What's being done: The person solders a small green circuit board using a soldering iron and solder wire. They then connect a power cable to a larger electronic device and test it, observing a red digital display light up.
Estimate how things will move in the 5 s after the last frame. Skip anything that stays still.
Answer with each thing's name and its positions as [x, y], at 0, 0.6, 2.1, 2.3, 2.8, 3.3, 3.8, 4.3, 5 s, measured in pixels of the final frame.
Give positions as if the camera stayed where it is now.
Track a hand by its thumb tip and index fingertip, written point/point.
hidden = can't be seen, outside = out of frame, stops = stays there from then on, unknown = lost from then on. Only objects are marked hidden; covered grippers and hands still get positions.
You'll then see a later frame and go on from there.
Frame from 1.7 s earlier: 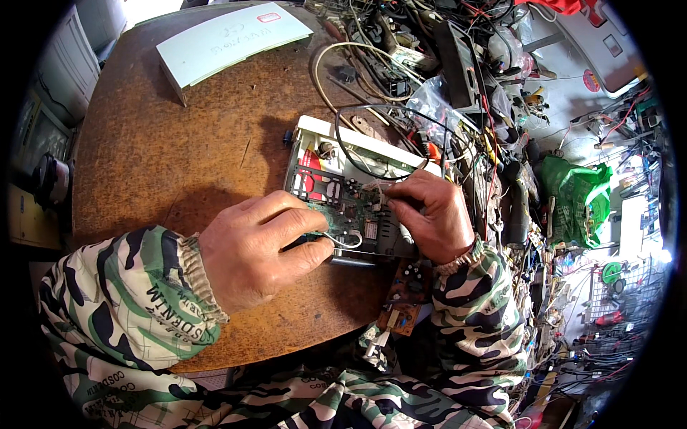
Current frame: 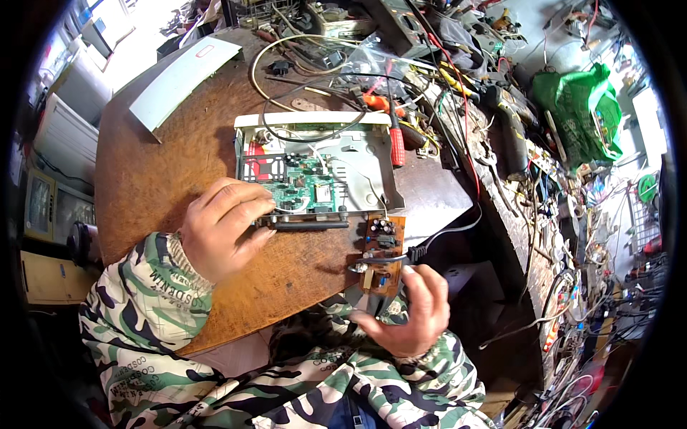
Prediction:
open white set-top box: [317, 172] [314, 169] [308, 171] [313, 170] [300, 178] [294, 171] [286, 168] [279, 161] [279, 161]
orange power supply board: [382, 254] [382, 254] [409, 258] [430, 237] [411, 216] [397, 223] [387, 228] [363, 242] [362, 246]
left hand: [260, 231]/[269, 207] [261, 224]/[267, 199] [258, 229]/[275, 202] [256, 229]/[275, 204] [230, 223]/[244, 200] [207, 199]/[225, 173] [198, 191]/[217, 160] [281, 277]/[293, 259] [330, 307]/[337, 262]
right hand: [362, 306]/[412, 268] [337, 318]/[387, 269] [411, 300]/[427, 261] [452, 263]/[458, 232] [427, 243]/[453, 208] [394, 271]/[433, 229] [384, 287]/[415, 239] [371, 298]/[391, 258] [379, 309]/[390, 262]

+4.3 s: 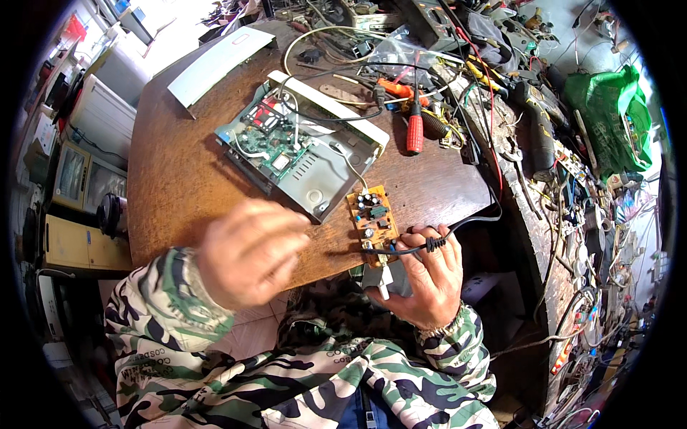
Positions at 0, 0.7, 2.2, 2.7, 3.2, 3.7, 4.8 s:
left hand: [288, 250]/[299, 231] [334, 288]/[344, 241] [327, 232]/[365, 206] [329, 235]/[364, 207] [328, 236]/[365, 208] [305, 225]/[334, 192] [227, 173]/[231, 163]
right hand: [379, 285]/[401, 245] [384, 298]/[400, 249] [381, 299]/[398, 254] [379, 301]/[397, 257] [379, 298]/[395, 256] [397, 308]/[419, 272] [480, 263]/[489, 255]

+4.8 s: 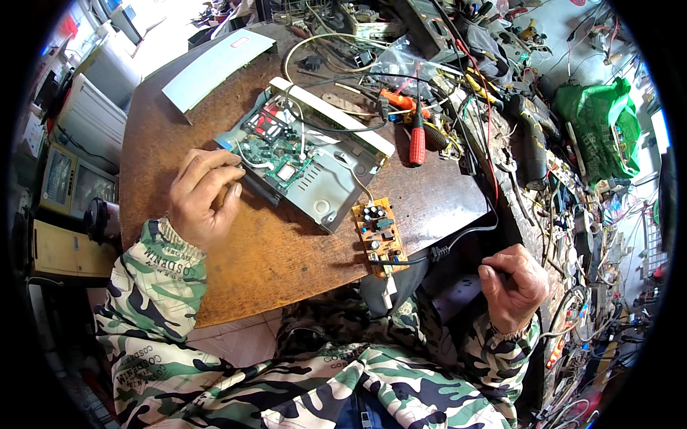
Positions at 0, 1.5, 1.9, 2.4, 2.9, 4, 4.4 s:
black power cord with plug: [343, 78] [343, 78] [343, 78] [343, 78] [386, 96] [332, 71] [334, 70]
looped white cable: [288, 58] [290, 38] outside [282, 45] stops
left hand: [229, 182]/[235, 172] [294, 43]/[291, 39] outside [268, 14]/[267, 10] [392, 128]/[353, 110] [291, 6]/[296, 9] [290, 4]/[297, 7]
right hand: [480, 268]/[488, 260] [526, 260]/[528, 263] [525, 259]/[528, 261] [528, 257]/[531, 258] [527, 255]/[529, 259] [522, 256]/[524, 262] [522, 256]/[523, 262]

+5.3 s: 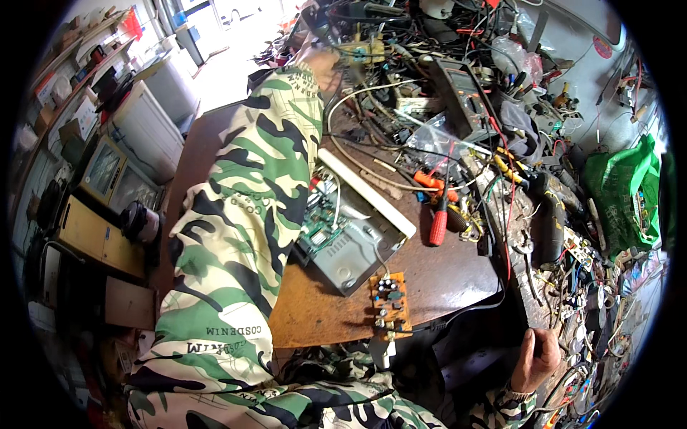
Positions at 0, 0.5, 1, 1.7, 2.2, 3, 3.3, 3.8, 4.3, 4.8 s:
open white set-top box: [346, 223] [346, 223] [346, 223] [346, 223] [346, 223] [324, 234] [318, 241] [259, 258] [240, 270] [241, 259]
orange power supply board: [391, 306] [391, 306] [391, 306] [391, 306] [387, 304] [404, 313] [392, 278] [263, 254] [265, 224] [284, 214]
left hand: [331, 53]/[332, 62] [254, 195]/[256, 180] [283, 233]/[280, 222] [315, 284]/[314, 274] [317, 284]/[316, 274] [341, 302]/[339, 282] [315, 298]/[304, 284] [202, 237]/[211, 220] [196, 225]/[198, 211] [226, 282]/[203, 202]
right hand: [532, 329]/[532, 335] [537, 317]/[536, 319] [534, 313]/[536, 315] [420, 367]/[432, 367] [380, 348]/[392, 349] [411, 341]/[422, 345] [430, 310]/[436, 307] [295, 279]/[306, 264] [307, 251]/[322, 249] [345, 246]/[339, 244]

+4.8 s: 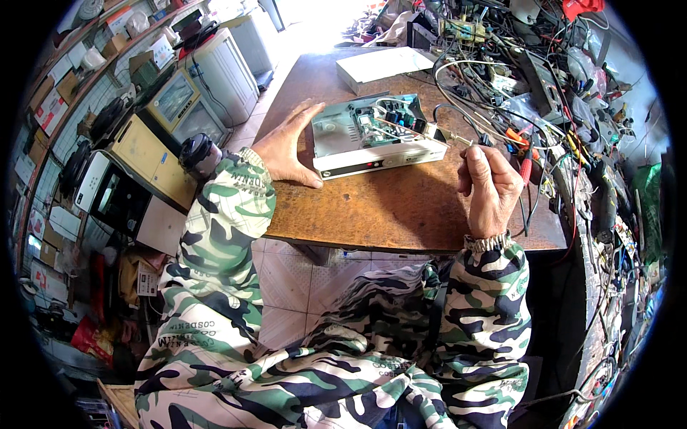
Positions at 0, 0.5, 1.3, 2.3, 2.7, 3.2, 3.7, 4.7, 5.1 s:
left hand: [318, 187]/[322, 105] [326, 168]/[325, 102] [322, 147]/[323, 98] stops

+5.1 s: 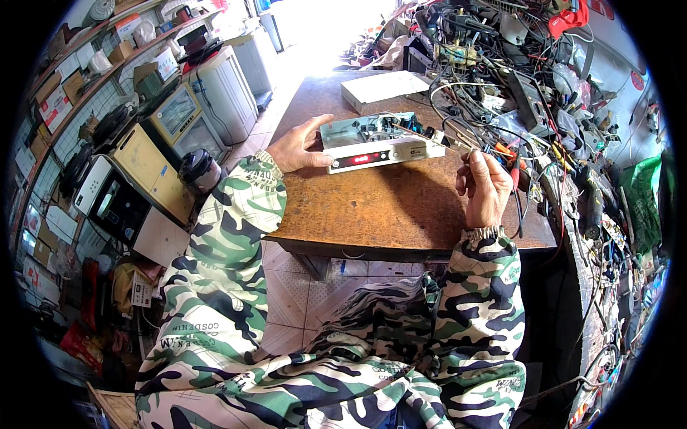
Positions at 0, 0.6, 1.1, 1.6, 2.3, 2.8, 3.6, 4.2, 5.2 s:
open white set-top box: [380, 142] [381, 142] [381, 142] [381, 142] [380, 142] [382, 146] [383, 151] stops
orange power supply board: [421, 130] [421, 130] [422, 131] [422, 131] [422, 132] [423, 131] [425, 138] [427, 143] [424, 145]
right hand: [477, 152]/[464, 157] [477, 152]/[464, 159] [477, 152]/[464, 159] [477, 153]/[464, 160] [477, 152]/[464, 160] [476, 152]/[464, 160] [474, 159]/[463, 164] [472, 164]/[461, 165] [470, 166]/[460, 167]

